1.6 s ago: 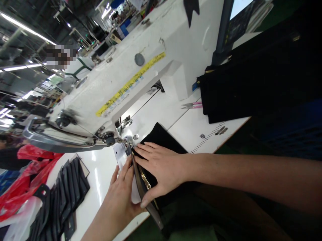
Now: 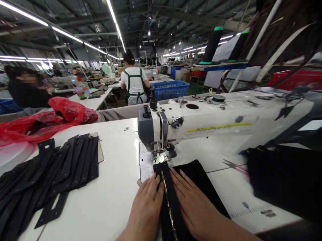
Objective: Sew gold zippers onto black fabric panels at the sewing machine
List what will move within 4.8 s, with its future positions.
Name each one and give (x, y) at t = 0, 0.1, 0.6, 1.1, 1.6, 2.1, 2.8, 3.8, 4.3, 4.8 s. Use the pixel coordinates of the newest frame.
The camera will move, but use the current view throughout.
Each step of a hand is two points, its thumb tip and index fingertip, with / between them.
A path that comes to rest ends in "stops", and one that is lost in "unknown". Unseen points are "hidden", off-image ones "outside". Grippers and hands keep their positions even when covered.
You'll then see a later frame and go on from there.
black slotted trim strip: (169, 204) (169, 203) (164, 190) (163, 182) (165, 182) (165, 182) (164, 183) (163, 192) (161, 187) (164, 183)
black fabric panel with gold zipper: (195, 197) (195, 197) (186, 182) (185, 174) (186, 174) (185, 175) (185, 176) (187, 182) (187, 178) (188, 178)
left hand: (158, 194)/(166, 183) (159, 195)/(166, 184) (156, 180)/(162, 171) (156, 176)/(162, 167) (156, 176)/(161, 167) (157, 175)/(161, 168) (157, 174)/(161, 167) (155, 171)/(161, 165) (150, 172)/(159, 167) (154, 176)/(161, 171)
right hand: (178, 202)/(163, 179) (177, 202)/(162, 179) (170, 185)/(157, 166) (171, 182)/(157, 162) (170, 181)/(157, 162) (171, 181)/(159, 162) (171, 181)/(158, 162) (168, 177)/(158, 162) (168, 209)/(162, 198) (174, 217)/(163, 215)

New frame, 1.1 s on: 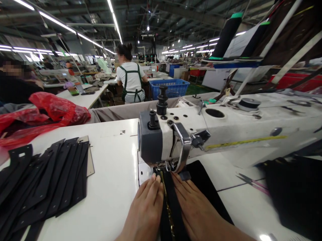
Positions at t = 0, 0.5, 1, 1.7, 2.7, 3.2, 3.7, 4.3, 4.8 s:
black slotted trim strip: (170, 208) (171, 208) (172, 207) (171, 210) (170, 221) (168, 217) (171, 210) (170, 196) (166, 187)
black fabric panel with gold zipper: (197, 197) (198, 197) (198, 199) (198, 200) (199, 207) (201, 205) (203, 204) (199, 188) (193, 181)
left hand: (160, 199)/(166, 185) (160, 199)/(165, 185) (162, 199)/(166, 185) (162, 197)/(165, 185) (158, 190)/(165, 181) (153, 193)/(164, 185) (157, 199)/(166, 191) (158, 183)/(165, 177) (156, 181)/(165, 177)
right hand: (179, 206)/(161, 180) (177, 205)/(161, 180) (179, 205)/(163, 180) (178, 205)/(163, 180) (175, 199)/(162, 178) outside/(171, 236) outside (185, 229)/(169, 223) (173, 211)/(166, 215)

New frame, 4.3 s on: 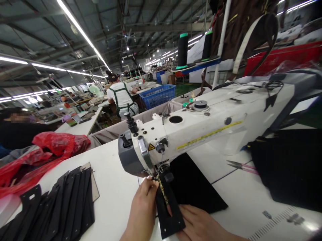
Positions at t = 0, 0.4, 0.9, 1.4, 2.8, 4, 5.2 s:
black slotted trim strip: (167, 201) (164, 193) (162, 198) (166, 192) (163, 192) (159, 181) (157, 181)
black fabric panel with gold zipper: (191, 186) (187, 181) (184, 180) (182, 175) (185, 183) (179, 170) (178, 166)
left hand: (155, 192)/(161, 184) (154, 190)/(162, 183) (152, 202)/(160, 184) (166, 198)/(164, 193) (161, 209)/(166, 203) (155, 196)/(161, 189) (155, 187)/(159, 184)
right hand: (179, 227)/(170, 227) (174, 215)/(169, 220) (167, 196)/(160, 195) (166, 183)/(163, 190) (174, 218)/(168, 219) (168, 193)/(162, 196) (166, 189)/(156, 187)

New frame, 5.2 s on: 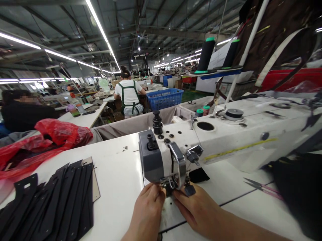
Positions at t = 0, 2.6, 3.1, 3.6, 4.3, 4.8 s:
black slotted trim strip: (168, 189) (204, 202) (197, 191) (197, 188) (195, 180) (196, 176)
black fabric panel with gold zipper: (194, 176) (215, 230) (211, 221) (212, 224) (211, 222) (211, 218)
left hand: (167, 196)/(169, 193) outside outside (170, 210)/(174, 200) (165, 198)/(169, 196) (165, 201)/(169, 193)

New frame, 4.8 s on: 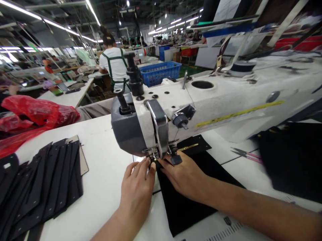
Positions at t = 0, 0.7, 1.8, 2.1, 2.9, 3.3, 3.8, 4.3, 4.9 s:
black slotted trim strip: (183, 148) (185, 146) (184, 143) (184, 142) (184, 143) (165, 171) (161, 175) (164, 168) (172, 187)
black fabric panel with gold zipper: (194, 182) (193, 182) (190, 179) (190, 174) (191, 178) (179, 181) (172, 173) (176, 204) outside
left hand: (150, 172)/(155, 164) (153, 170)/(156, 164) (150, 166)/(154, 162) (149, 165)/(154, 163) (149, 163)/(152, 163) (149, 182)/(155, 176) (158, 197)/(159, 185) (158, 211)/(163, 192) (164, 199)/(176, 196)
right hand: (164, 167)/(157, 164) (163, 167)/(158, 164) (161, 164)/(157, 161) (161, 163)/(156, 163) (160, 158)/(154, 161) (175, 189)/(170, 170) unknown

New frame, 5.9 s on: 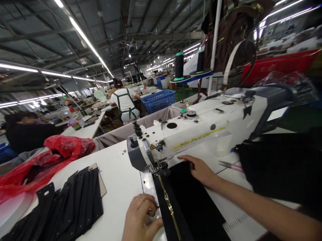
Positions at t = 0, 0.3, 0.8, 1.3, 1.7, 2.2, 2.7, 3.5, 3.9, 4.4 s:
black slotted trim strip: (169, 206) (169, 208) (168, 205) (172, 208) (173, 210) (174, 211) (174, 211) (170, 199) (170, 202) (164, 195)
black fabric panel with gold zipper: (191, 201) (192, 202) (191, 198) (194, 201) (193, 198) (193, 199) (194, 199) (187, 187) (186, 184) (183, 184)
left hand: (163, 213)/(157, 215) (160, 206)/(165, 192) (158, 200)/(166, 195) (159, 199)/(165, 196) (159, 198)/(165, 189) (160, 197)/(165, 190) (161, 197)/(166, 190) (156, 187)/(163, 182) (160, 205)/(166, 199) (167, 228)/(174, 217)
right hand: (188, 168)/(177, 159) (188, 170)/(178, 162) (191, 158)/(188, 164) (179, 166)/(179, 166) (172, 188)/(164, 180) (171, 191)/(163, 181) (171, 192)/(163, 181) (166, 180)/(158, 175) (169, 197)/(163, 191) (182, 223)/(178, 222)

